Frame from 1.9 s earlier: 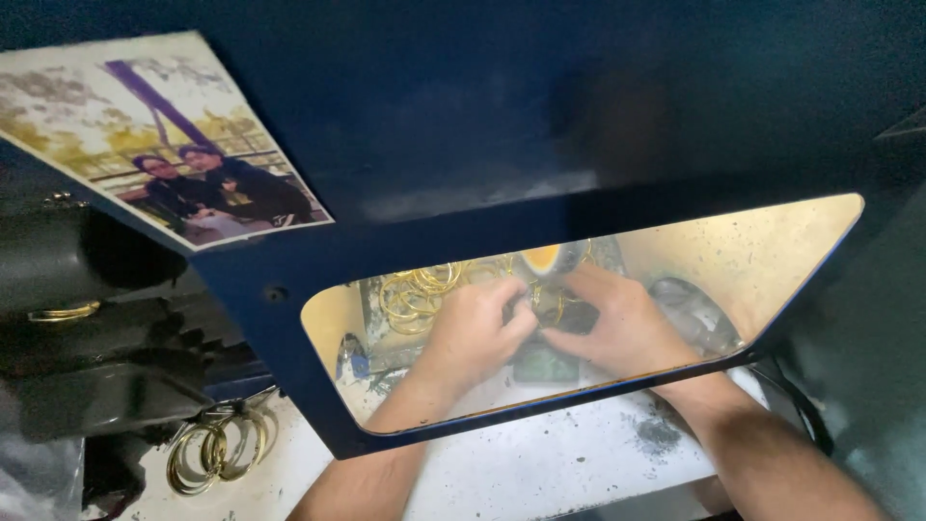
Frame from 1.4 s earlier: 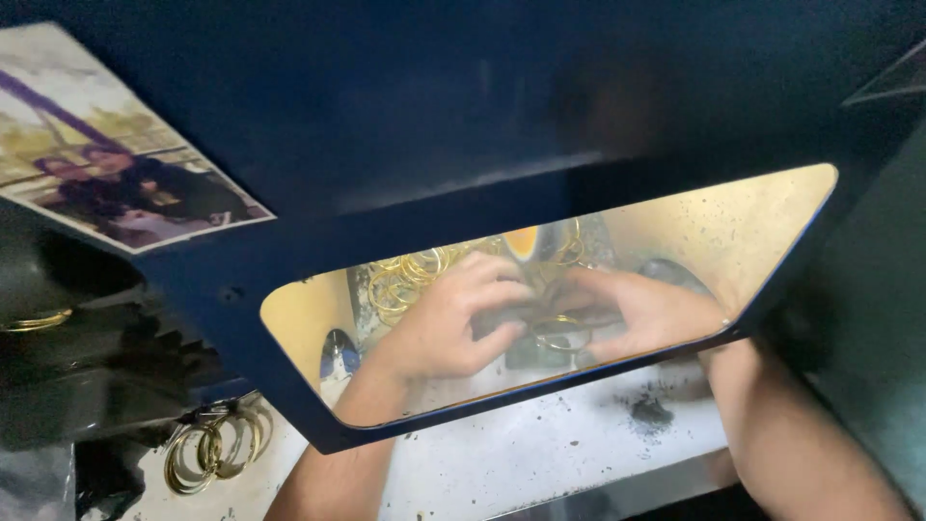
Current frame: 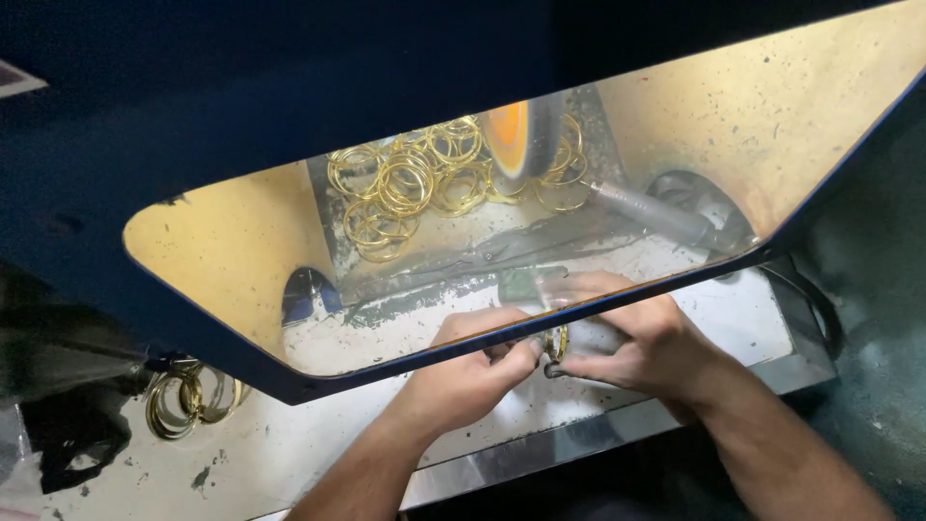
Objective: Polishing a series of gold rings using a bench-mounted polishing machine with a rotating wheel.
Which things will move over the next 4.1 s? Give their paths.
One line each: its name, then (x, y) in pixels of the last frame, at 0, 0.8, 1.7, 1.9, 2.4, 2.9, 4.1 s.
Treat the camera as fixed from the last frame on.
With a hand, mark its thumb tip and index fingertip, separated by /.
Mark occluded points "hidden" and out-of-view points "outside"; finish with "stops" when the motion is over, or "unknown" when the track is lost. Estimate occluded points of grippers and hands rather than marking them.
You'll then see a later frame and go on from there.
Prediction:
gold bangle ring: (557, 340) (553, 335) (537, 344) (513, 333) (503, 325) (517, 319) (552, 364)
left hand: (530, 344)/(518, 365) (519, 336)/(532, 334) (510, 355)/(522, 346) (490, 348)/(499, 332) (467, 328)/(487, 320) (502, 342)/(506, 323) (559, 382)/(555, 355)
right hand: (556, 363)/(552, 297) (548, 361)/(540, 311) (557, 374)/(542, 317) (578, 367)/(562, 317) (675, 111)/(662, 106) (627, 99)/(617, 97) (535, 411)/(520, 336)

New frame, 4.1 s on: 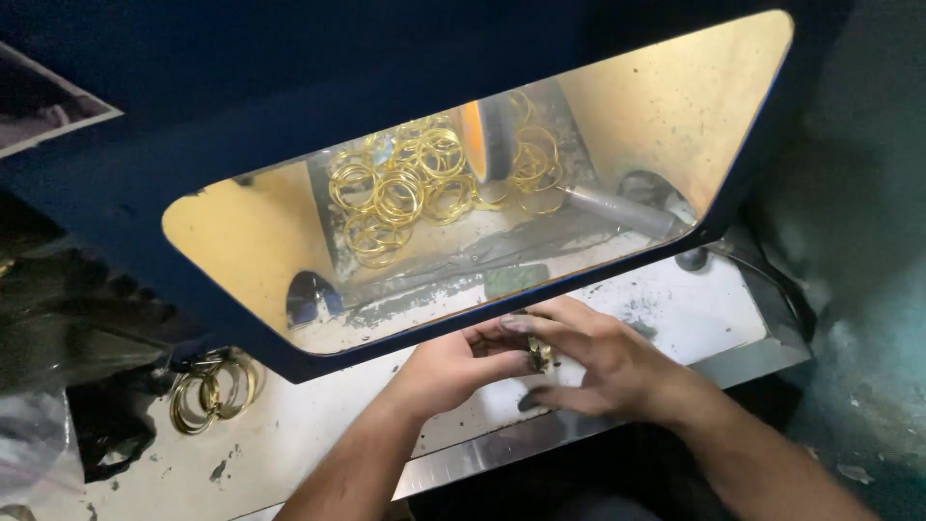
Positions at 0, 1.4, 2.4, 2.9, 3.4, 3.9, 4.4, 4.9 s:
gold bangle ring: (541, 352) (550, 342) (559, 330) (542, 334) (541, 339) (534, 341) (554, 350) (529, 313)
left hand: (546, 366)/(545, 345) (518, 339)/(531, 330) (533, 355)/(535, 352) (519, 339)/(508, 352) (518, 348)/(505, 358) (511, 350)/(495, 365) (513, 340)/(527, 307) (529, 344)/(522, 340)
right hand: (528, 396)/(510, 326) (546, 365)/(557, 326) (562, 382)/(561, 284) (538, 351)/(562, 302) (554, 350)/(551, 305) (548, 341)/(535, 322) (564, 389)/(547, 310) (555, 338)/(574, 310)

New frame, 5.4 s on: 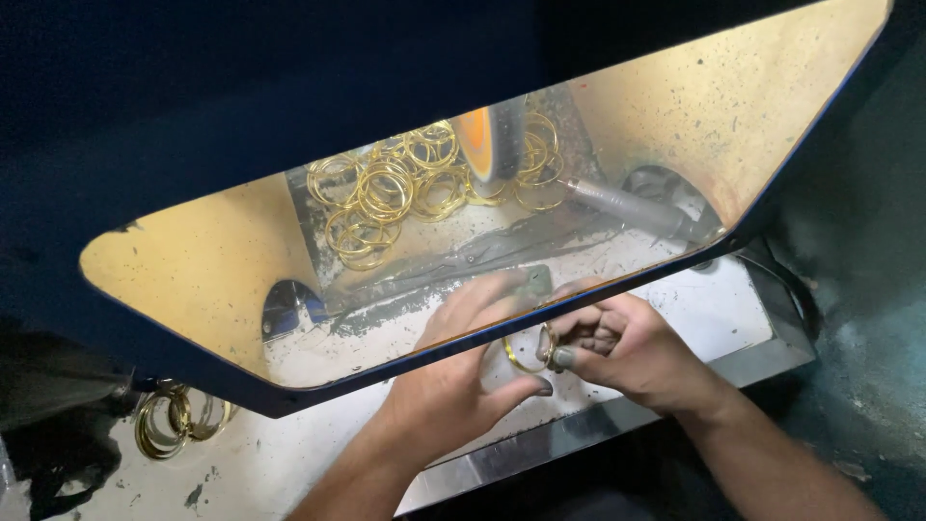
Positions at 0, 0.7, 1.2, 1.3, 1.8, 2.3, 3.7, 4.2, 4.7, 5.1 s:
gold bangle ring: (528, 346) (521, 353) (533, 355) (536, 357) (526, 349) (534, 353) (532, 308) (532, 318) (535, 331) (525, 346)
left hand: (547, 391)/(534, 298) (544, 390)/(532, 318) (558, 395)/(539, 312) (560, 393)/(539, 311) (547, 382)/(526, 310) (555, 381)/(534, 311) (512, 318)/(497, 279) (517, 347)/(521, 341) (509, 346)/(515, 360) (502, 357)/(502, 374)
right hand: (553, 355)/(549, 310) (552, 347)/(527, 341) (566, 348)/(547, 342) (566, 345)/(548, 340) (554, 337)/(534, 334) (561, 345)/(546, 344) (557, 347)/(549, 326) (537, 366)/(570, 291) (533, 341)/(531, 283) (538, 349)/(525, 327)

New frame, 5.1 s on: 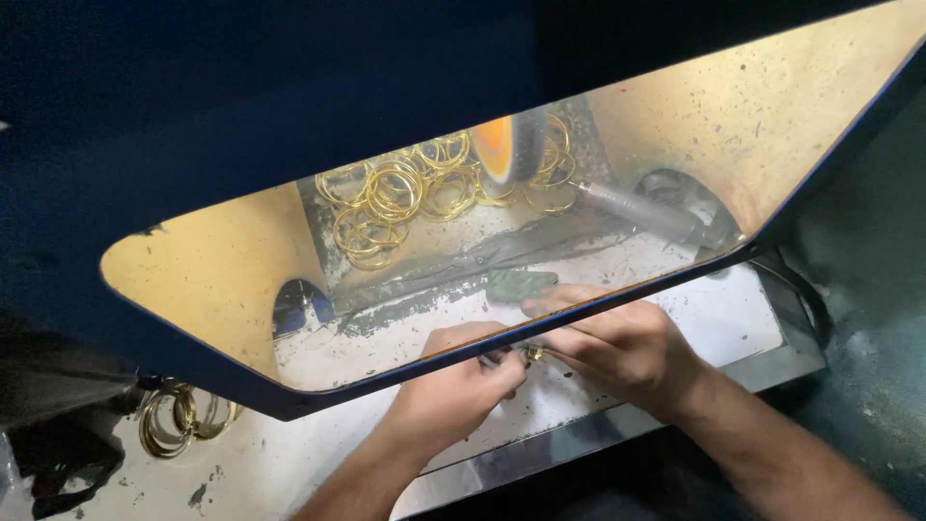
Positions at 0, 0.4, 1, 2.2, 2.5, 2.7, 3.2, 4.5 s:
gold bangle ring: (532, 352) (528, 353) (550, 335) (501, 212) (498, 194) (494, 192) (500, 214) (504, 206)
left hand: (508, 362)/(508, 380) (511, 348)/(525, 360) (533, 338)/(534, 343) (490, 214)/(491, 199) (481, 190)/(485, 182) (466, 196)/(468, 186) (491, 205)/(478, 187) (483, 184)/(460, 172)
right hand: (546, 355)/(533, 332) (554, 350)/(530, 330) (547, 363)/(531, 290) (514, 217)/(509, 188) (529, 196)/(522, 169) (509, 206)/(503, 179) (520, 249)/(494, 223) (534, 242)/(502, 221)

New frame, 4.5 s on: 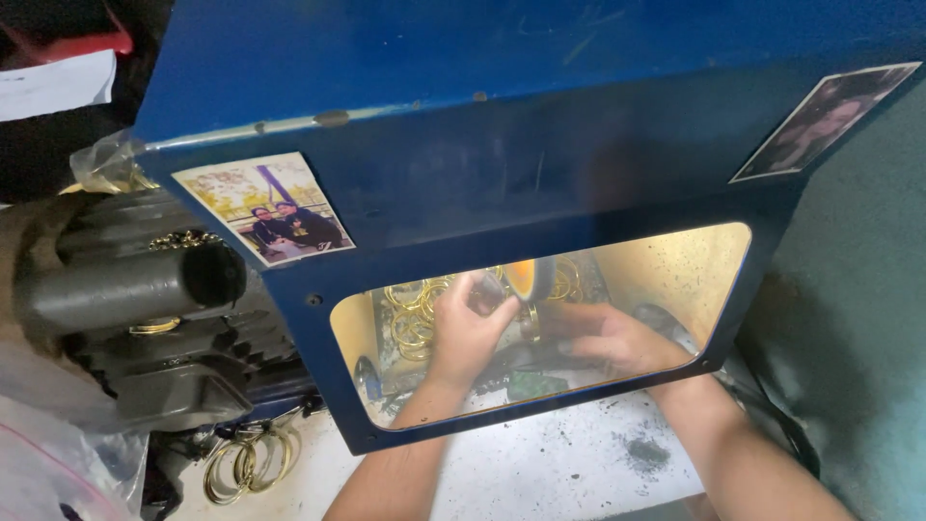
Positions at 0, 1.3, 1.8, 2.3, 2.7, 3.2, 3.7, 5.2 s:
gold bangle ring: (528, 318) (524, 318) (524, 318) (522, 318) (518, 316) (514, 313) (510, 310) outside
green polishing compound block: (537, 385) (537, 385) (537, 385) (537, 385) (537, 385) (537, 385) (537, 385) (549, 405)
left hand: (513, 301)/(496, 290) (514, 300)/(496, 287) (512, 296)/(497, 288) (510, 295)/(495, 285) (506, 294)/(499, 285) (492, 312)/(503, 310) (505, 307)/(511, 309) (337, 520)/(335, 516)
right hand: (550, 347)/(526, 330) (547, 352)/(522, 324) (554, 345)/(530, 322) (554, 348)/(525, 326) (533, 334)/(517, 317) (528, 331)/(526, 309) (517, 315)/(514, 301) (520, 374)/(504, 354)

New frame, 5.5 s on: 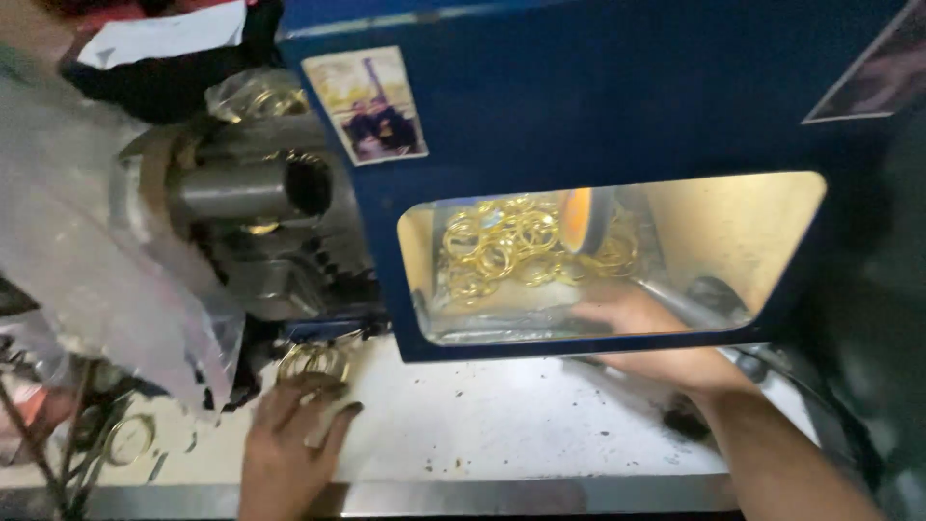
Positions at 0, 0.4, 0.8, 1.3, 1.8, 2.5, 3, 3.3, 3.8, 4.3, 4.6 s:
green polishing compound block: (608, 366) (577, 369) (577, 369) (577, 369) (577, 369) (577, 369) (577, 369) (577, 369) (571, 368) (585, 283) (581, 292)
gold bangle ring: hidden hidden hidden (574, 295) (577, 285) (578, 278) (577, 274) (573, 276) (523, 253) stops
left hand: (361, 406)/(350, 391) (544, 293)/(542, 272) (534, 292)/(531, 285) (560, 318)/(558, 298) (557, 292)/(564, 285) (564, 283)/(568, 274) (561, 259)/(569, 255) (560, 279)/(566, 264) (526, 256)/(531, 244) stops
right hand: (574, 344)/(555, 313) (572, 338)/(551, 312) (595, 297)/(594, 283) (589, 298)/(588, 274) (598, 297)/(591, 278) (598, 284)/(580, 270) (591, 271)/(581, 259) (588, 279)/(577, 267) (559, 387)/(554, 364) (565, 279)/(569, 261) (579, 314)/(588, 278)

